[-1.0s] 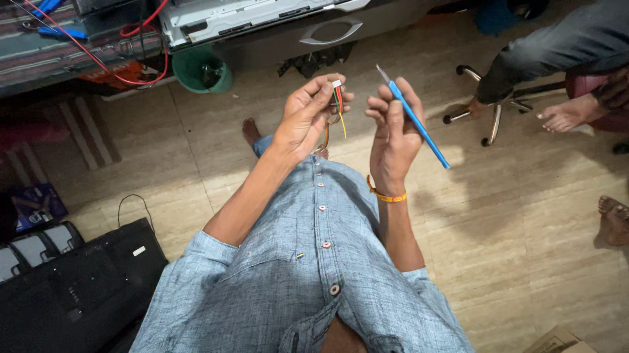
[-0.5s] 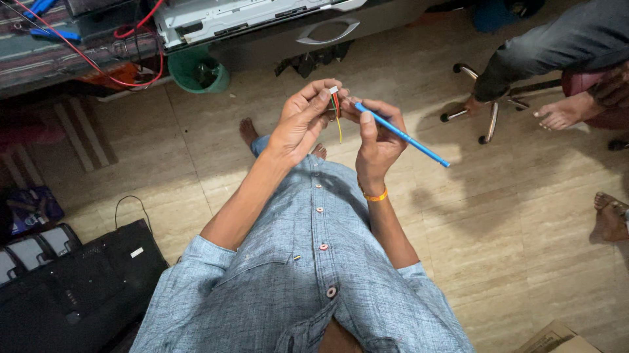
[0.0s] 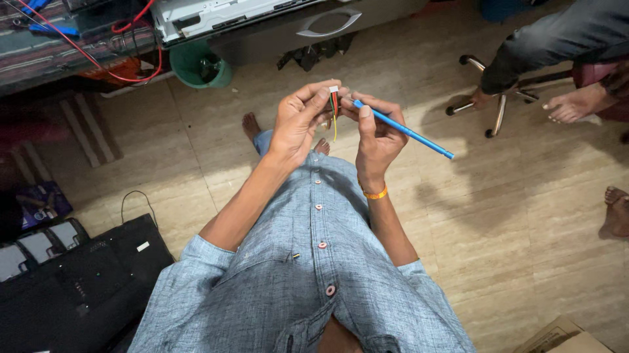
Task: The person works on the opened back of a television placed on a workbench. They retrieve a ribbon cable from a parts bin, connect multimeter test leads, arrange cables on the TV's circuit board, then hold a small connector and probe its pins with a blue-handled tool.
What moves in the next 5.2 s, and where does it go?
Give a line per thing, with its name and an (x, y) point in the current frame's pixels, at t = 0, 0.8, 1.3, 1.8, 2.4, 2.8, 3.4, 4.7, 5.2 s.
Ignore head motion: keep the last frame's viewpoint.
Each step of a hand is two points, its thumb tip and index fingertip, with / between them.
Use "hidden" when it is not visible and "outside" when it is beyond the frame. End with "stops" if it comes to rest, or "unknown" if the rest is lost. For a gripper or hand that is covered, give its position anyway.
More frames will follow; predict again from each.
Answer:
small white connector with colored wires: (334, 99) (333, 100) (332, 102) (333, 117) (332, 108) (332, 109) (336, 113) (340, 109) (342, 110)
blue-handled craft knife: (398, 126) (399, 130) (401, 129) (409, 103) (361, 128) (372, 127) stops
left hand: (323, 91)/(335, 84) (324, 93)/(332, 86) (326, 94)/(332, 87) (329, 106)/(337, 105) (327, 101)/(333, 98) (324, 99)/(333, 96) (332, 103)/(339, 100) stops
right hand: (366, 106)/(366, 100) (362, 110)/(366, 102) (360, 111)/(366, 104) (375, 108)/(374, 103) (339, 114)/(349, 106) (340, 112)/(359, 115) (343, 115)/(361, 120) (341, 114)/(360, 123) (343, 112)/(363, 119)

